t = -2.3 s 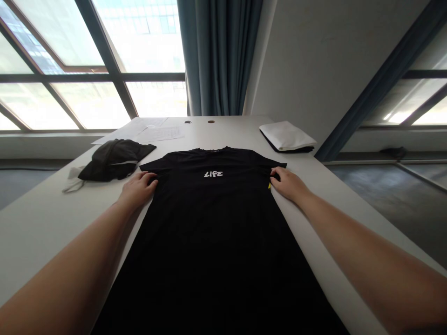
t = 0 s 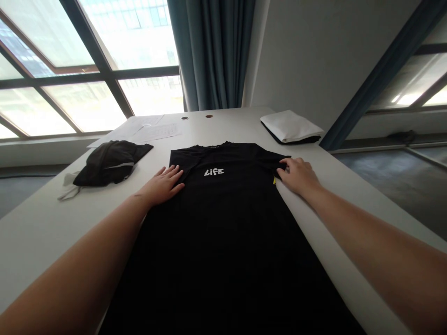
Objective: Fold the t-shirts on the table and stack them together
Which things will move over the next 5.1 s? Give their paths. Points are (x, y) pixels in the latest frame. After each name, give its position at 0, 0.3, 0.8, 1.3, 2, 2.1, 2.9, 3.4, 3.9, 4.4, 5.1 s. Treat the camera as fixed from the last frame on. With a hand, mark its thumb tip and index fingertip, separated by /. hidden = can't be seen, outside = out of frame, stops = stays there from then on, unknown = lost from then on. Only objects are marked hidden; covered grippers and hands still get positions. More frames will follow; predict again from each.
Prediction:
left hand: (182, 185)/(183, 171) (188, 185)/(182, 172) (187, 183)/(183, 171) (188, 184)/(185, 171) (196, 194)/(200, 179) (189, 192)/(189, 175) (173, 192)/(176, 183) stops
right hand: (277, 169)/(281, 164) (277, 169)/(283, 169) (280, 158)/(281, 155) (276, 159)/(274, 150) (278, 162)/(272, 157) (277, 162)/(273, 157) (251, 171)/(241, 162) (245, 181)/(239, 167) (265, 159)/(257, 151) (270, 172)/(264, 168) (276, 174)/(271, 171)

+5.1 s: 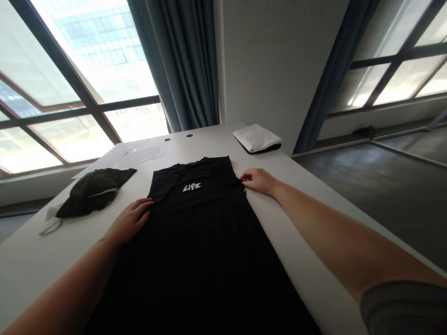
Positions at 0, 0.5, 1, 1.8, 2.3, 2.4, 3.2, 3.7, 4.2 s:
black printed t-shirt: (198, 238) (203, 234) (204, 223) (208, 225) (208, 228) (208, 229) (207, 231) stops
left hand: (150, 212)/(155, 204) (199, 184)/(196, 181) (230, 156)/(224, 159) (231, 154)/(231, 151) (235, 172)/(234, 169) (238, 175)/(237, 171) (251, 199)/(247, 186) (253, 199)/(247, 186) (259, 203)/(257, 189)
right hand: (245, 182)/(241, 180) (239, 184)/(234, 179) (242, 182)/(241, 181) (240, 179)/(240, 179) (245, 166)/(245, 161) (241, 168)/(242, 161) (248, 169)/(244, 166) (249, 165)/(244, 156) (251, 164)/(246, 155)

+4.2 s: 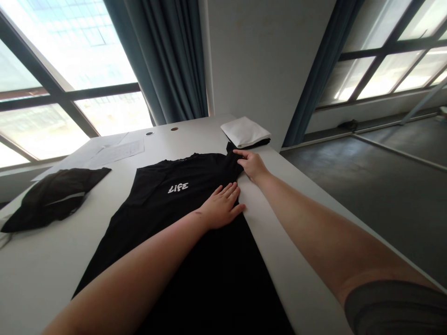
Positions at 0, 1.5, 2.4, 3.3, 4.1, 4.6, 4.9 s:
left hand: (244, 206)/(243, 189) (196, 171)/(193, 164) (193, 179)/(193, 181) (207, 182)/(202, 172) (177, 176)/(168, 170) (161, 181)/(156, 174) (161, 180)/(154, 172)
right hand: (237, 162)/(232, 151) (214, 194)/(200, 179) (214, 189)/(213, 191) (204, 169)/(205, 160) (208, 172)/(213, 159) (196, 178)/(204, 165) (194, 169)/(202, 158)

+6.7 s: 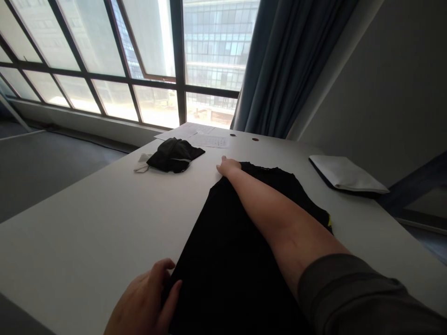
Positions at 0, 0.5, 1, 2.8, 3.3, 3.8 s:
black printed t-shirt: (248, 237) (250, 237) (296, 265) (262, 238) (255, 235) (278, 248)

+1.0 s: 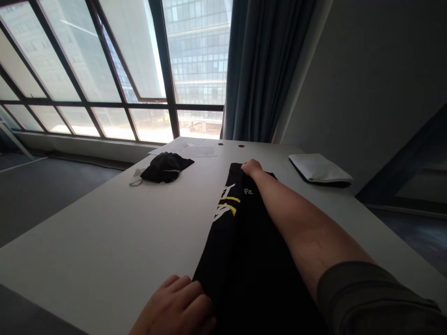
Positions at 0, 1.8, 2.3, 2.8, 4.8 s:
black printed t-shirt: (251, 240) (252, 235) (246, 234) (256, 237) (241, 228)

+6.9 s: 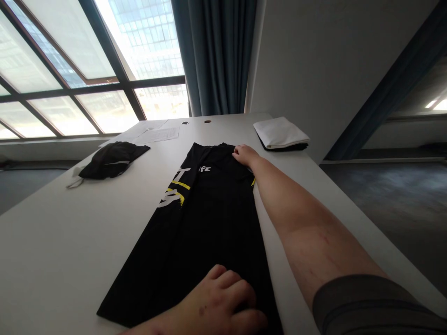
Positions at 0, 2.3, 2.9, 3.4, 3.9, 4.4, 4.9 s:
black printed t-shirt: (204, 221) (205, 219) (204, 220) (206, 220) (206, 219) (209, 214) (212, 214)
left hand: (257, 327)/(263, 317) outside/(265, 327) outside/(262, 328) outside/(262, 328) outside/(265, 331) (224, 158)/(221, 154) (221, 155)/(221, 154)

